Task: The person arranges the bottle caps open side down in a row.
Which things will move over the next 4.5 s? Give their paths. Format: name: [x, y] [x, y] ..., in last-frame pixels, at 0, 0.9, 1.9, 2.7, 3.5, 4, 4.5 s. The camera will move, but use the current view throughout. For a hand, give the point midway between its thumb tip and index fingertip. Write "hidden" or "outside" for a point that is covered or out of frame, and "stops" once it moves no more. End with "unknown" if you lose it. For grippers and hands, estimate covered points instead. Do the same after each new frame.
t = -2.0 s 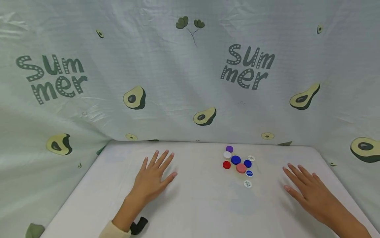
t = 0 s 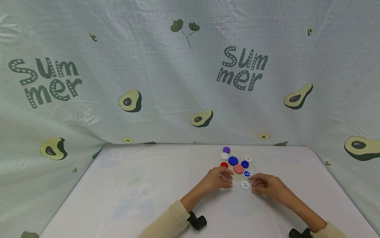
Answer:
white bottle cap with dark lettering: [245, 185] [245, 184] [243, 186] [230, 181] [221, 176] [211, 172] [203, 172]
left hand: [230, 181] [238, 184] [238, 186] [227, 181] [217, 177] [208, 174] [199, 170]
right hand: [248, 185] [244, 186] [242, 188] [230, 181] [220, 177] [211, 173] [204, 174]

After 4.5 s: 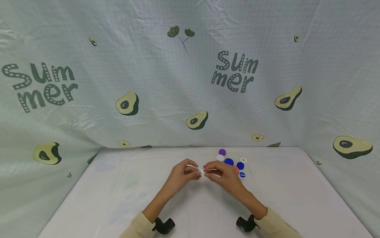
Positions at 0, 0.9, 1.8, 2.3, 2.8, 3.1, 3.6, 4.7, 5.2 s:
white bottle cap with dark lettering: [201, 171] [189, 160] [180, 158] [175, 157] [167, 157] [165, 158] [166, 159] [162, 162] [163, 162]
left hand: [197, 170] [185, 162] [176, 159] [171, 158] [164, 158] [162, 159] [161, 159] [159, 162] [159, 163]
right hand: [202, 173] [188, 161] [179, 159] [174, 157] [166, 158] [164, 158] [164, 159] [162, 162] [164, 162]

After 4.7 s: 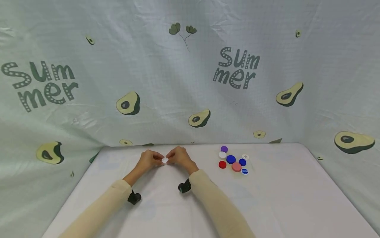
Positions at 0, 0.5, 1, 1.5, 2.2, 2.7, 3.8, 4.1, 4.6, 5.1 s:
white bottle cap with blue logo: [245, 171] [245, 171] [245, 171] [245, 171] [245, 171] [245, 171] [245, 174] [246, 178] [242, 177] [236, 174]
left hand: [161, 161] [161, 162] [162, 155] [184, 156] [213, 167] [231, 172] [240, 177] [241, 179] [236, 178] [231, 174]
right hand: [164, 160] [166, 161] [182, 154] [200, 157] [231, 164] [248, 169] [245, 176] [245, 181] [241, 179] [235, 176]

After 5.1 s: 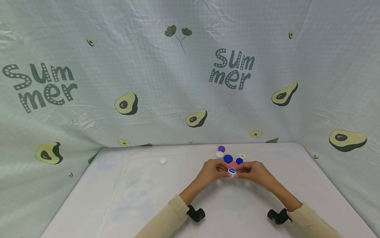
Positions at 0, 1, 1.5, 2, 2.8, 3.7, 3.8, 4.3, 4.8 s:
white bottle cap with blue logo: [232, 172] [223, 165] [218, 162] [211, 158] [194, 159] [177, 159] [176, 158] [171, 156] [170, 156]
left hand: [228, 172] [217, 163] [213, 162] [207, 160] [191, 160] [174, 160] [173, 159] [167, 157] [167, 157]
right hand: [232, 173] [221, 167] [218, 163] [210, 160] [194, 161] [176, 159] [175, 159] [170, 156] [169, 157]

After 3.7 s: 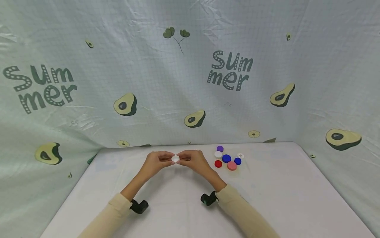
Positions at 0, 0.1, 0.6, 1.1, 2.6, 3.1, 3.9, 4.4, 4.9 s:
left hand: [172, 160] [171, 159] [165, 157] [165, 157] [166, 160] [170, 156] [197, 160] [206, 161] [212, 163]
right hand: [174, 159] [173, 159] [168, 156] [167, 157] [169, 160] [182, 156] [220, 159] [218, 165] [218, 164]

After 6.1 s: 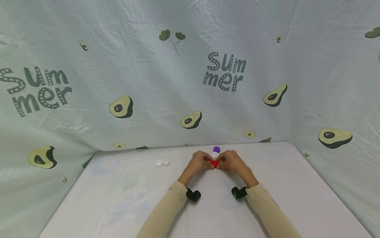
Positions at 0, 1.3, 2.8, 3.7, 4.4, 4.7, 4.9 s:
red bottle cap: [215, 163] [210, 157] [199, 153] [194, 154] [187, 157] stops
left hand: [211, 164] [207, 158] [195, 154] [191, 156] [185, 158] [183, 159] [181, 159]
right hand: [215, 165] [210, 158] [198, 154] [193, 155] [186, 157] stops

